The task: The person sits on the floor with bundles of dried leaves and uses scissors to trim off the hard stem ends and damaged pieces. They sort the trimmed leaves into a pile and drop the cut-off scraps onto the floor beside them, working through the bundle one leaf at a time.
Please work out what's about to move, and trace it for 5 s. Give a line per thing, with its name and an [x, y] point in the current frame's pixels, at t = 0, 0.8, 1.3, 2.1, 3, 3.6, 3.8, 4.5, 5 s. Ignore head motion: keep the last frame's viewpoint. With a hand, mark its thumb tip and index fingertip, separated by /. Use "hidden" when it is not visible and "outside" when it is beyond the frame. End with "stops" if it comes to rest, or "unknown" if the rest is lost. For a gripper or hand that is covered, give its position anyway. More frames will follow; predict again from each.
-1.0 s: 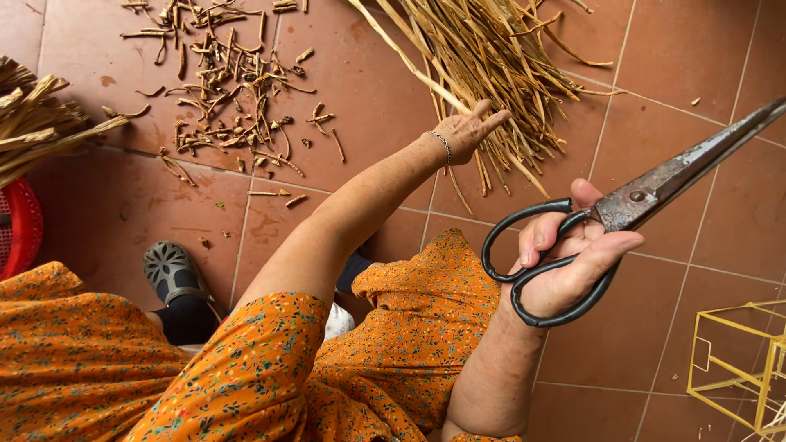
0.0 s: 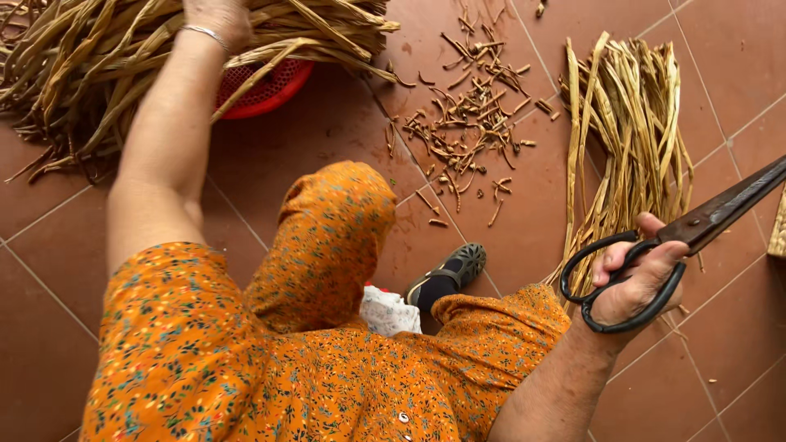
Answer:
large black-handled scissors: [673, 239] [622, 215] [694, 255] [613, 224] [562, 183] [558, 185] [556, 184] [590, 187] [537, 177]
thick brown dried leaf stalk: hidden hidden [516, 177] [486, 207] [473, 173] [467, 172] [468, 172] [451, 191] [447, 149]
right hand: [687, 254]/[637, 228] [616, 226]/[594, 206] [620, 224]/[644, 222] [585, 223]/[585, 204] [542, 216]/[521, 196] [544, 217]/[524, 185] [541, 213]/[516, 192] [599, 203]/[550, 190] [531, 212]/[512, 174]

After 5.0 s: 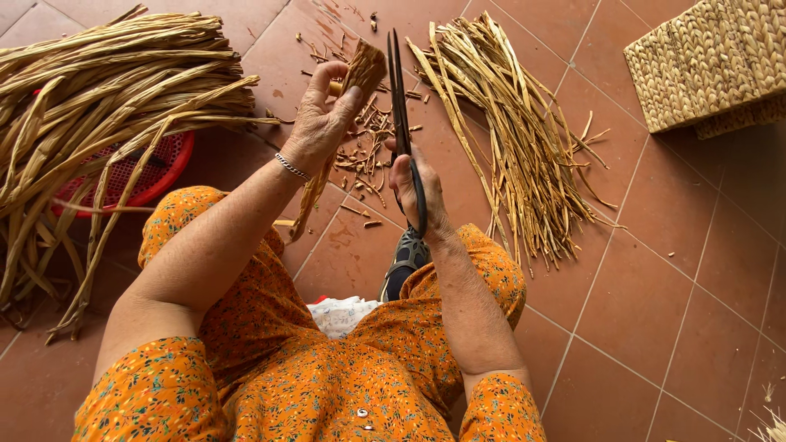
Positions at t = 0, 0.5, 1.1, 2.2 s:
large black-handled scissors: [402, 133] [393, 137] [394, 138] [437, 133]
thick brown dried leaf stalk: [329, 145] [328, 148] [331, 152] [361, 165]
left hand: [359, 89]/[354, 73] [359, 86]/[359, 86] [369, 100]/[369, 101] [382, 152]/[390, 134]
right hand: [404, 157]/[389, 142] [378, 162]/[403, 138] [379, 160]/[396, 152] [407, 138]/[418, 135]

